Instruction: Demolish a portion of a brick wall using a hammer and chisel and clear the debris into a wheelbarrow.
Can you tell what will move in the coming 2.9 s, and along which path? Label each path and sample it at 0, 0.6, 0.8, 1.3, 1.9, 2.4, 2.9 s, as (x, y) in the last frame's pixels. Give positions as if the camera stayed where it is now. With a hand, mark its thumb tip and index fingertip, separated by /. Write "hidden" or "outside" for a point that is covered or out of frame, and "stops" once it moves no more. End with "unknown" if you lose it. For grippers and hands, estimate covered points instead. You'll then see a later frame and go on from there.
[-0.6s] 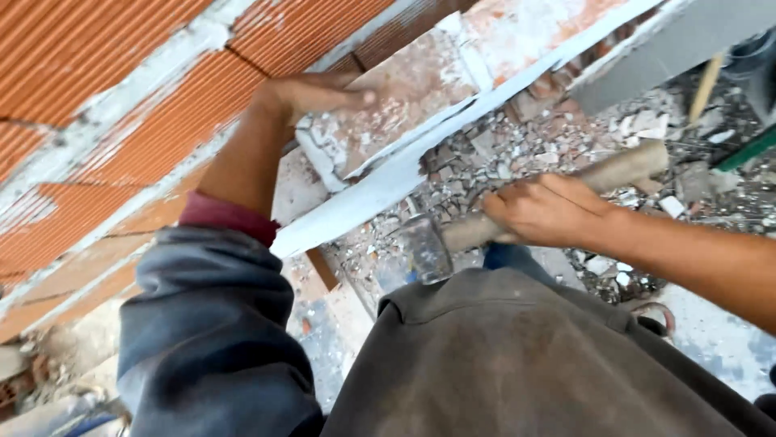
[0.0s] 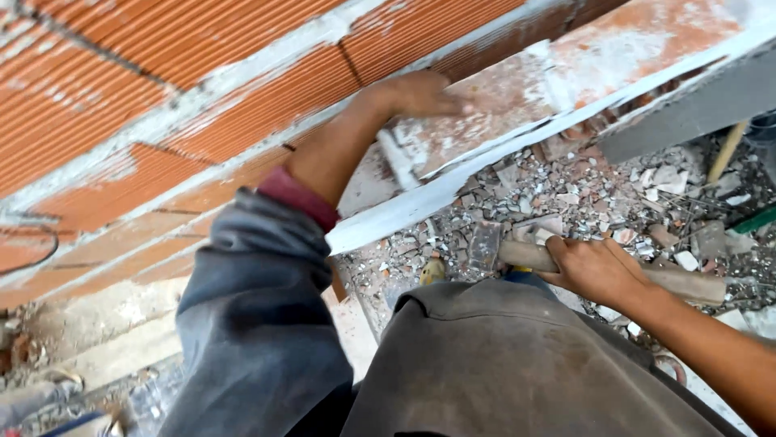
wooden-handled club hammer: (582, 266) (365, 211) (369, 211) (352, 218) (352, 218) (352, 218) hidden
reddish brick with white mortar: (473, 114) (473, 114) (473, 114) (473, 114) (447, 94) (590, 280) outside
left hand: (469, 110)/(443, 100) (360, 136)/(348, 136) (364, 144)/(357, 132) (434, 189)/(418, 97) (408, 184)/(382, 89) (506, 282)/(566, 240) (569, 426)/(616, 428)
right hand: (542, 271)/(562, 253) (336, 227)/(349, 204) (332, 222)/(344, 194) (459, 160)/(460, 117) (481, 138)/(427, 56) (571, 315)/(611, 251) outside

